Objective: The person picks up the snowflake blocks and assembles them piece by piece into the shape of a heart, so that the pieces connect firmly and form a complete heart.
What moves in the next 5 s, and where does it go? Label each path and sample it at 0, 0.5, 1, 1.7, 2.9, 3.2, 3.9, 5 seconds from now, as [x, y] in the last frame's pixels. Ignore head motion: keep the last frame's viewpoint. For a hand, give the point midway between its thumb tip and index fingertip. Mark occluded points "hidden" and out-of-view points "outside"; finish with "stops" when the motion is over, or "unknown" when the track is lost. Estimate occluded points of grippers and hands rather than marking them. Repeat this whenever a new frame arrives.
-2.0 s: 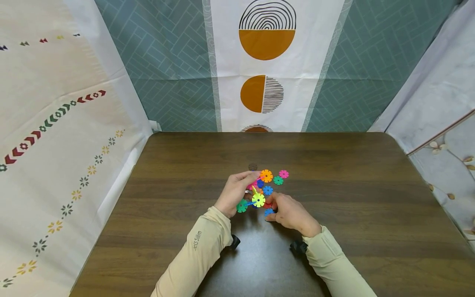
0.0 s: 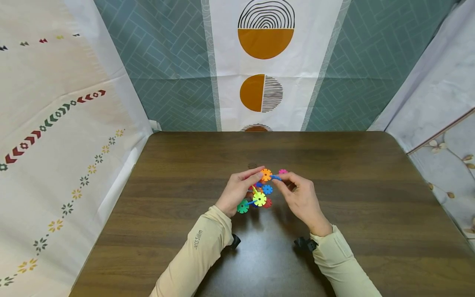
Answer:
light blue snowflake block: [276, 177] [275, 179] [269, 178] [269, 179] [267, 177] stops
light blue snowflake block: [267, 189] [267, 189] [267, 189] [267, 189] [270, 191] [274, 178] stops
left hand: [262, 171] [262, 173] [258, 172] stops
right hand: [272, 182] [270, 183] [267, 188] [265, 193] [268, 193] [270, 183] [272, 174] [270, 174]

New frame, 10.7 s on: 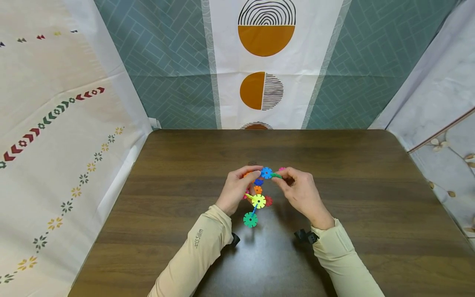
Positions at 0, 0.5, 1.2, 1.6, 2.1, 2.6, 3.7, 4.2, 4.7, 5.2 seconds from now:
light blue snowflake block: [266, 173] [267, 172] [268, 171] [266, 175] [262, 175] [259, 175] stops
green snowflake block: [277, 176] [277, 175] [278, 174] [277, 175] [272, 175] [269, 175] [268, 176] [266, 173] stops
right hand: [271, 180] [272, 180] [272, 179] [271, 178] [273, 176] [281, 172] [283, 174] [281, 165] [275, 170] [275, 169]

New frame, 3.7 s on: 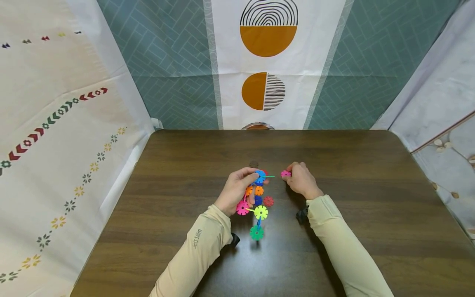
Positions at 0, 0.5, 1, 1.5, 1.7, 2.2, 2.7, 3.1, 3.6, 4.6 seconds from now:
pink snowflake block: [286, 174] [285, 167] [280, 172] [279, 171] [279, 171] [278, 171] [278, 171] [278, 172] [277, 170] [271, 170]
right hand: [284, 175] [282, 166] [277, 170] [277, 169] [277, 169] [275, 169] [276, 170] [276, 170] [274, 169] [269, 168]

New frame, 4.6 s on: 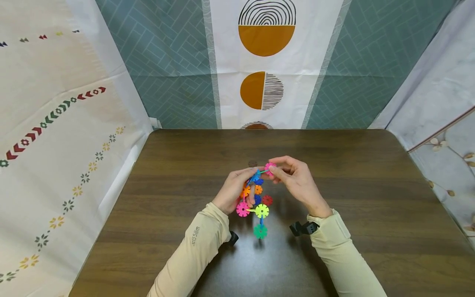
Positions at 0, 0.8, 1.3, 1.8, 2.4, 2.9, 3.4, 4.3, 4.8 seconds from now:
red snowflake block: [267, 200] [267, 200] [268, 199] [271, 181] [275, 166] stops
right hand: [268, 167] [265, 181] [263, 197] [267, 185] [272, 166] stops

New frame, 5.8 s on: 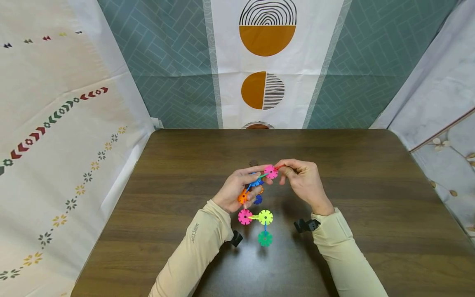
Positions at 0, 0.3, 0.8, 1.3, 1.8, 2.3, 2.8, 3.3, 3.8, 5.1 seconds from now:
multicolored snowflake block chain: [247, 209] [251, 204] [252, 158] [251, 149] [250, 145] [250, 143] [252, 146] [249, 148] stops
light blue snowflake block: [249, 189] [252, 185] [266, 144] [268, 143] [269, 144] [267, 149] [267, 152] [265, 155] [263, 161] [260, 161]
light blue snowflake block: [256, 182] [258, 178] [276, 141] [278, 144] [278, 147] [274, 155] [272, 161] [269, 164] [267, 169] [263, 170]
green snowflake block: [263, 177] [264, 172] [285, 145] [285, 149] [283, 155] [276, 164] [270, 170] [266, 173] hidden hidden
pink snowflake block: [271, 172] [273, 168] [294, 149] [292, 156] [288, 163] [277, 174] [268, 180] [260, 181] [259, 186] [255, 187]
red snowflake block: [281, 167] [283, 165] [304, 153] [301, 162] [295, 173] [280, 183] [267, 189] [260, 192] [257, 195] [252, 196]
left hand: [263, 170] [263, 167] [256, 168] [249, 166] [241, 159] [229, 149] [245, 155] [255, 158] [253, 160] [254, 163]
right hand: [275, 167] [280, 165] [299, 154] [296, 163] [291, 174] [277, 191] [264, 196] [258, 198] [262, 174] [257, 175]

